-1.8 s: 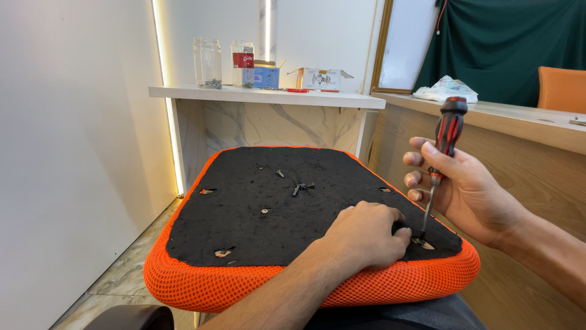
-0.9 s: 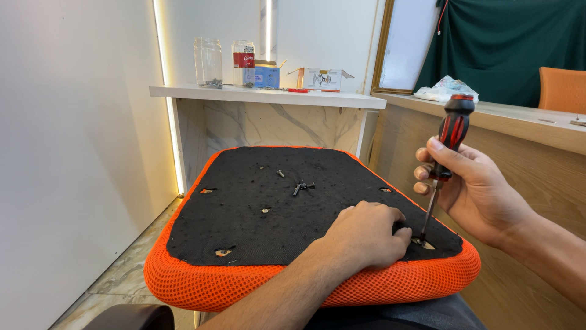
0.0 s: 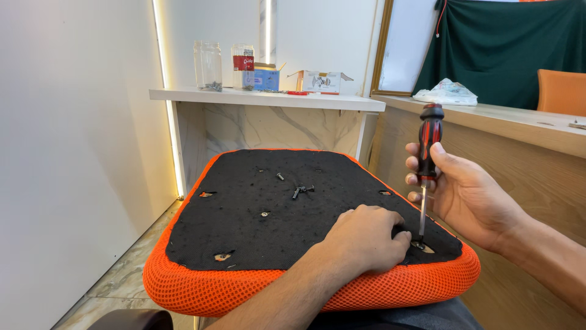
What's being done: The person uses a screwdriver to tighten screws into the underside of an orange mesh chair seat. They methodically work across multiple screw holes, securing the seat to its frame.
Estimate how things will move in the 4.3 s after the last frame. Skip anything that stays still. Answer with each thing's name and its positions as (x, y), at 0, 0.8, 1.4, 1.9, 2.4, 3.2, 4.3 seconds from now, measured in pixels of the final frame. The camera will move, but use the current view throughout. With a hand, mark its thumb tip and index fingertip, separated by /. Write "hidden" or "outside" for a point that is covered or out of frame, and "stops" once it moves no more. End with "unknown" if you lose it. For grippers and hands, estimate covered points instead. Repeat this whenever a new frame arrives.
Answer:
left hand: (406, 240)/(401, 231) (405, 239)/(399, 230) (403, 240)/(397, 232) (404, 238)/(398, 229) (404, 238)/(398, 230) (429, 250)/(404, 231) (417, 252)/(407, 242)

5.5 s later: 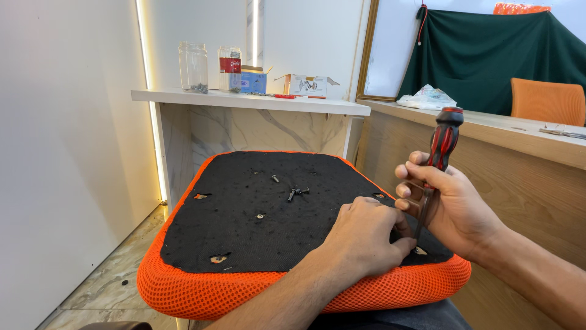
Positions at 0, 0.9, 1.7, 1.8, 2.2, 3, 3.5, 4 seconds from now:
red and black screwdriver: (439, 158) (431, 163) (431, 159) (426, 163) (436, 159) (428, 156) (434, 156) (422, 160)
left hand: (410, 247)/(402, 245) (421, 257)/(420, 253) (400, 248)/(408, 242) (397, 241)/(403, 238) (396, 242)/(407, 238) (397, 245)/(409, 242) (395, 245)/(407, 242) (421, 254)/(405, 248)
right hand: (418, 166)/(415, 163) (444, 156)/(415, 164) (448, 145)/(413, 157) (448, 145)/(411, 166) (453, 145)/(423, 162) (443, 148)/(412, 161) (449, 145)/(418, 159) (444, 137)/(397, 145)

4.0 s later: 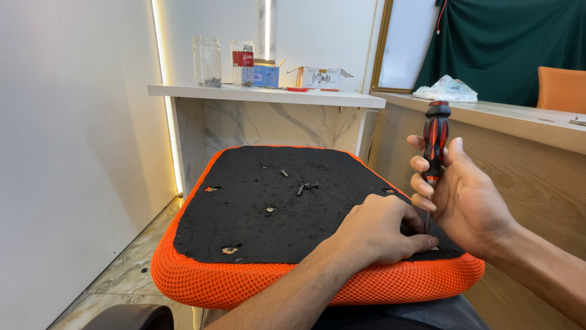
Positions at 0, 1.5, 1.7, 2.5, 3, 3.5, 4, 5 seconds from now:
red and black screwdriver: (434, 154) (433, 153) (438, 151) (438, 152) (451, 156) (427, 172) (428, 186) (412, 192)
black screw: hidden (424, 237) (424, 238) (424, 236) (429, 240) (432, 249) hidden hidden
left hand: (432, 249)/(416, 243) (424, 242)/(414, 239) (425, 242)/(417, 237) (424, 240)/(415, 235) (424, 241)/(416, 237) (431, 246)/(422, 242) (368, 198)/(352, 170) (252, 193)/(216, 181)
right hand: (458, 130)/(408, 138) (450, 143)/(416, 149) (434, 146)/(421, 150) (455, 138)/(420, 146) (471, 133)/(422, 145) (424, 168)/(417, 177) (421, 178)/(418, 194) (407, 190)/(406, 205)

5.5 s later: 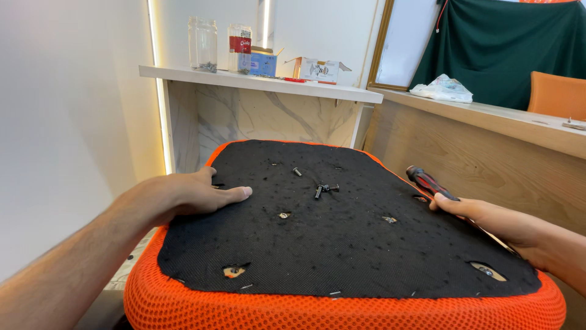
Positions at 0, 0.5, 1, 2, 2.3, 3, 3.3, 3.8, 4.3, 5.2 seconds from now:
red and black screwdriver: (441, 194) (411, 154) (389, 160) (388, 160) (388, 161) (387, 160) (397, 151) (366, 122) (363, 172) (377, 158)
dark screw: hidden hidden hidden hidden hidden hidden hidden (333, 183) (309, 110) (306, 150)
left hand: (249, 192)/(208, 174) (348, 205)/(328, 181) (334, 195)/(326, 194) (337, 164)/(336, 151) (338, 189)/(336, 190) (334, 192)/(325, 185) (332, 189)/(340, 183) (336, 194)/(338, 168) (315, 114)/(305, 86) (312, 141)/(308, 139)
right hand: (436, 197)/(429, 219) (408, 137)/(394, 152) (387, 144)/(379, 157) (391, 144)/(376, 160) (394, 143)/(375, 159) (392, 145)/(376, 159) (401, 138)/(389, 146) (372, 114)/(366, 138) (370, 176)/(387, 189) (382, 153)/(374, 164)

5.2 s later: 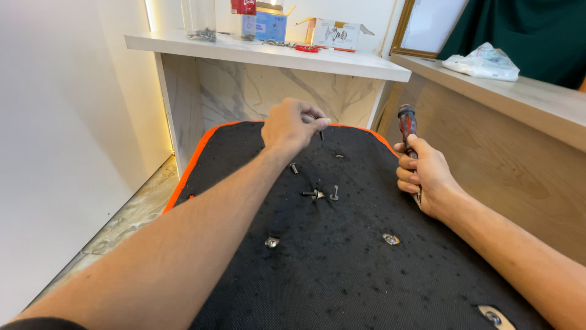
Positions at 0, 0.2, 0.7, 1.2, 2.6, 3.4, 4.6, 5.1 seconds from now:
red and black screwdriver: (409, 142) (407, 146) (389, 140) (398, 142) (306, 65) (290, 61) (289, 62) (290, 69)
dark screw: (321, 132) (338, 138) (344, 142) (304, 119) (289, 129) (289, 128) (289, 129) (286, 132)
left hand: (329, 122)/(325, 118) (340, 132)/(339, 126) (345, 138)/(343, 134) (304, 115)/(301, 111) (290, 132)/(288, 125) (293, 128)/(287, 127) (295, 129)/(287, 131) (292, 133)/(290, 132)
right hand: (416, 137)/(404, 150) (410, 144)/(397, 155) (393, 143)/(379, 150) (403, 145)/(389, 153) (300, 58)/(311, 39) (286, 66)/(287, 23) (284, 73)/(284, 26) (285, 78)/(289, 35)

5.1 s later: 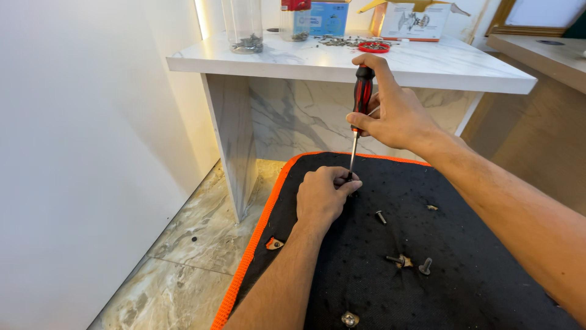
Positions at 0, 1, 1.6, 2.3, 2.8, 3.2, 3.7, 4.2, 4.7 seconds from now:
red and black screwdriver: (360, 108) (362, 109) (359, 109) (349, 111) (367, 109) (461, 54) (408, 110) (409, 92) (403, 83)
left hand: (358, 184)/(354, 180) (359, 186)/(354, 180) (359, 188)/(355, 181) (355, 187)/(351, 181) (354, 188)/(343, 185) (344, 195)/(334, 158) (348, 193)/(332, 164) (352, 187)/(346, 185) (356, 182)/(346, 182)
right hand: (353, 120)/(360, 65) (349, 119)/(365, 65) (346, 121)/(352, 66) (345, 100)/(341, 99) (358, 112)/(349, 123) (420, 91)/(418, 95) (382, 143)/(385, 156) (406, 119)/(400, 135) (403, 99)/(398, 120)

